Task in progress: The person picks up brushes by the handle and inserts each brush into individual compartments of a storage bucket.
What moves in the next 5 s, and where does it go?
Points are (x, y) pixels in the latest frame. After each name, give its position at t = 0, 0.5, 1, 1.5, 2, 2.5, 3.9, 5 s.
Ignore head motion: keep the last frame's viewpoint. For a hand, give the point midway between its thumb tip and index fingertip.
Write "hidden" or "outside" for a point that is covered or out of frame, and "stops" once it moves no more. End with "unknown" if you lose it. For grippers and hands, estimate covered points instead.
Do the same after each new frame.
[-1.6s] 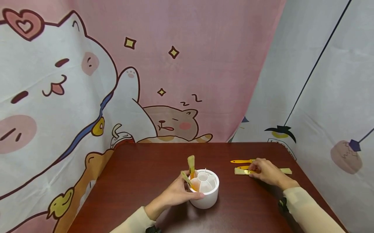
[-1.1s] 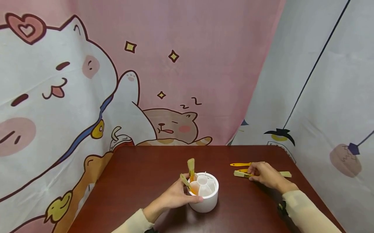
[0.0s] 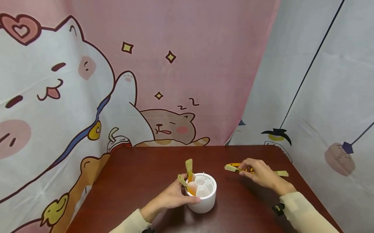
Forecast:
yellow-handled paintbrush: (241, 171) (239, 171) (236, 170) (234, 169) (233, 170) (228, 169) (212, 174) (201, 188)
right hand: (245, 173) (244, 172) (239, 172) (238, 170) (235, 169) (231, 169) (218, 174) (207, 190)

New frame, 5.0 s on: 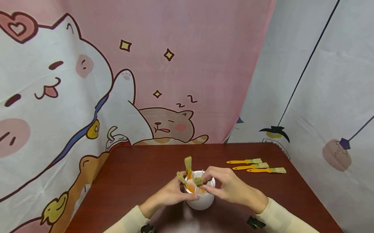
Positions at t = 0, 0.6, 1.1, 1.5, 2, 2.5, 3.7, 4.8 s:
yellow-handled paintbrush: (200, 185) (198, 189) (198, 191) (200, 190) (199, 189) (198, 190) (192, 188) (191, 187)
right hand: (206, 187) (205, 194) (204, 196) (205, 194) (208, 191) (219, 177) (240, 159) (252, 158)

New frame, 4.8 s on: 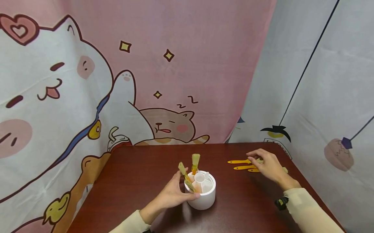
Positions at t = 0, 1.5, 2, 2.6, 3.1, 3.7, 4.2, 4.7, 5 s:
yellow-handled paintbrush: (257, 170) (259, 171) (259, 171) (263, 175) (263, 173) (272, 175) (274, 174) (269, 165) (260, 163)
right hand: (253, 158) (264, 167) (265, 171) (266, 174) (273, 170) (278, 173) (277, 171) (272, 160) (264, 157)

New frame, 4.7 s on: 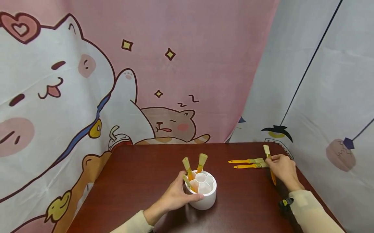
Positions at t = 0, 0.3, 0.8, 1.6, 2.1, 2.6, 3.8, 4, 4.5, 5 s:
yellow-handled paintbrush: (271, 165) (262, 162) (250, 161) (239, 161) (232, 163) (222, 163) (207, 175) (206, 178) (205, 182) (203, 185)
right hand: (273, 160) (264, 157) (253, 156) (242, 158) (236, 159) (227, 160) (212, 175) (210, 179) (211, 183) (208, 188)

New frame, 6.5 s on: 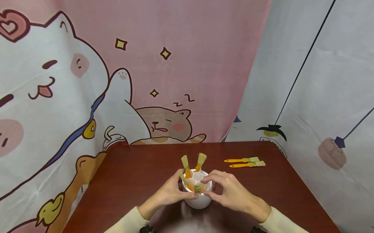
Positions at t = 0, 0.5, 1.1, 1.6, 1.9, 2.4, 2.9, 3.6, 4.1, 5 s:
yellow-handled paintbrush: (186, 183) (186, 183) (185, 183) (183, 180) (184, 177) (184, 175) (184, 174) (186, 173) (187, 171) (187, 170)
yellow-handled paintbrush: (198, 189) (197, 189) (197, 188) (194, 188) (190, 187) (189, 186) (188, 186) (186, 185) (185, 183) (184, 182)
yellow-handled paintbrush: (248, 164) (248, 164) (248, 164) (248, 164) (248, 164) (239, 163) (239, 165) (248, 173) (249, 172) (255, 171)
right hand: (207, 189) (216, 179) (231, 160) (242, 157) (247, 158) (249, 162) (249, 164) (253, 169) (260, 163) (261, 168)

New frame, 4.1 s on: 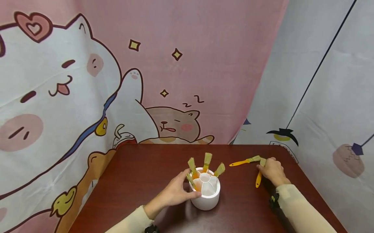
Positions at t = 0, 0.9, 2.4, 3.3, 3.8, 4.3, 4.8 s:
yellow-handled paintbrush: (260, 173) (265, 173) (251, 173) (242, 172) (239, 170) (237, 169) (232, 170)
right hand: (269, 167) (270, 172) (255, 168) (246, 166) (243, 165) (241, 164) (236, 166)

